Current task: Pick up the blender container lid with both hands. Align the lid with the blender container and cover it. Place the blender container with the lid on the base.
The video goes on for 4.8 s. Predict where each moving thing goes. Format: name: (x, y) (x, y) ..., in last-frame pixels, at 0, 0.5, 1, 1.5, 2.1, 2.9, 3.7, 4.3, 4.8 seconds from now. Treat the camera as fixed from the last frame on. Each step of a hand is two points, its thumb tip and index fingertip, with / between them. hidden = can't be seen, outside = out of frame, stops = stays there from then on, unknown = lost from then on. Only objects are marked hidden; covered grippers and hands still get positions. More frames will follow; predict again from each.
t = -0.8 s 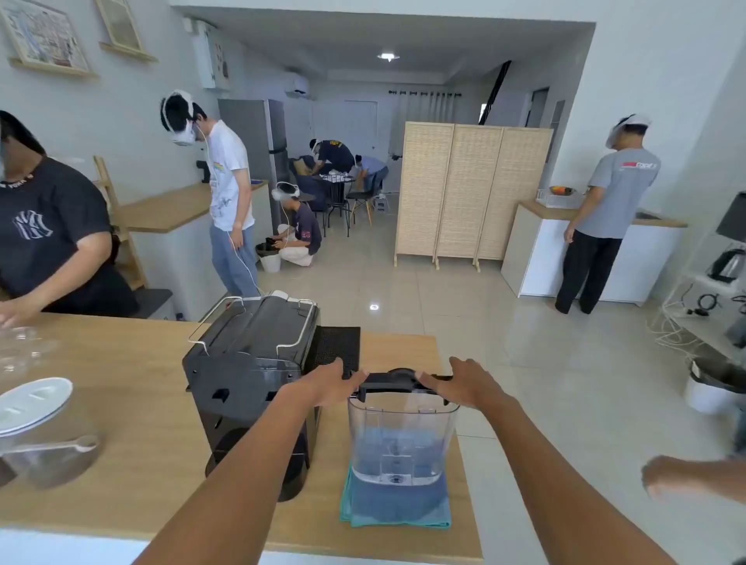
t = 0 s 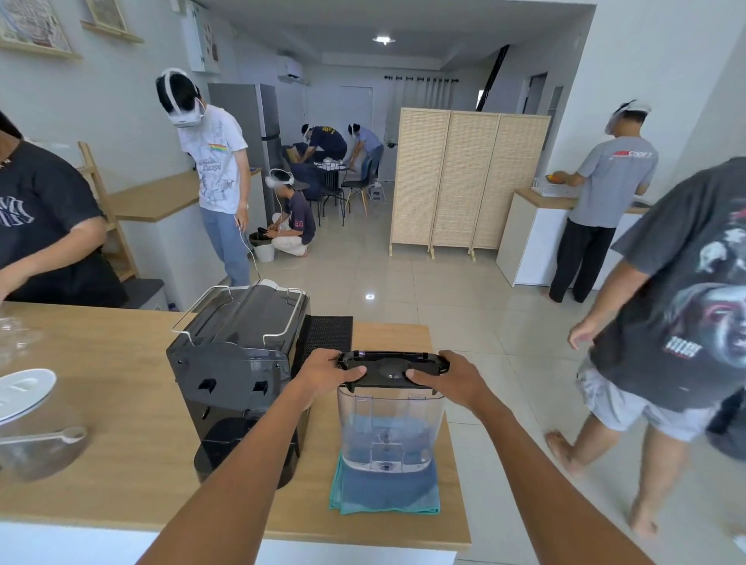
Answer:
black container lid: (392, 368) (393, 368) (392, 367) (392, 366) (393, 366) (394, 378) (392, 381) (329, 370) (230, 374)
clear plastic container: (389, 429) (389, 429) (389, 429) (389, 429) (389, 429) (389, 429) (389, 435) (323, 437) (209, 435)
left hand: (361, 374)/(351, 373) (358, 371)/(348, 347) (353, 368)/(343, 344) (346, 336)/(352, 347) (359, 345)/(352, 328) (377, 389)/(349, 345) (375, 406)/(343, 349) (297, 415)/(256, 337) (194, 410)/(157, 343)
right hand: (408, 372)/(426, 369) (413, 372)/(429, 349) (413, 368)/(432, 343) (430, 339)/(427, 341) (428, 347)/(436, 330) (418, 391)/(437, 351) (410, 409)/(436, 352) (355, 410)/(392, 337) (250, 411)/(300, 345)

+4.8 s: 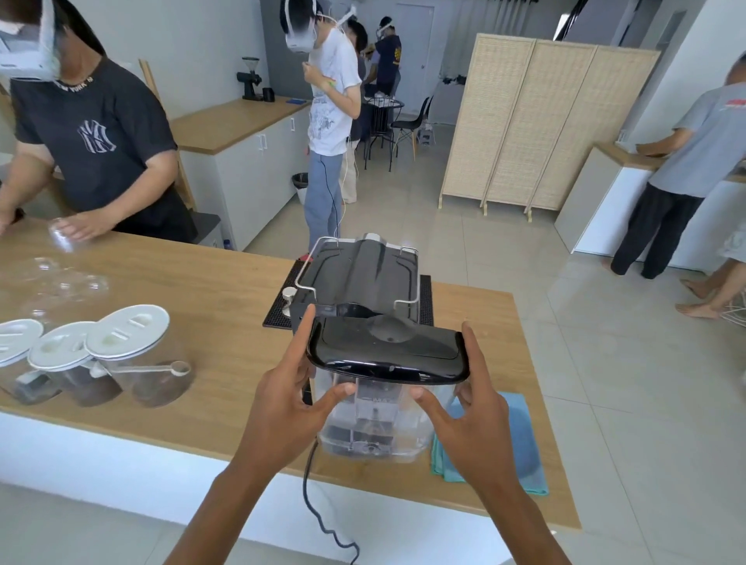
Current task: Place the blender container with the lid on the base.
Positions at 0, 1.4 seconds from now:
black container lid: (388, 347) (347, 333)
clear plastic container: (379, 415) (330, 379)
left hand: (355, 383)/(307, 304) (317, 356)/(279, 296)
right hand: (411, 391)/(462, 323) (364, 367)/(418, 319)

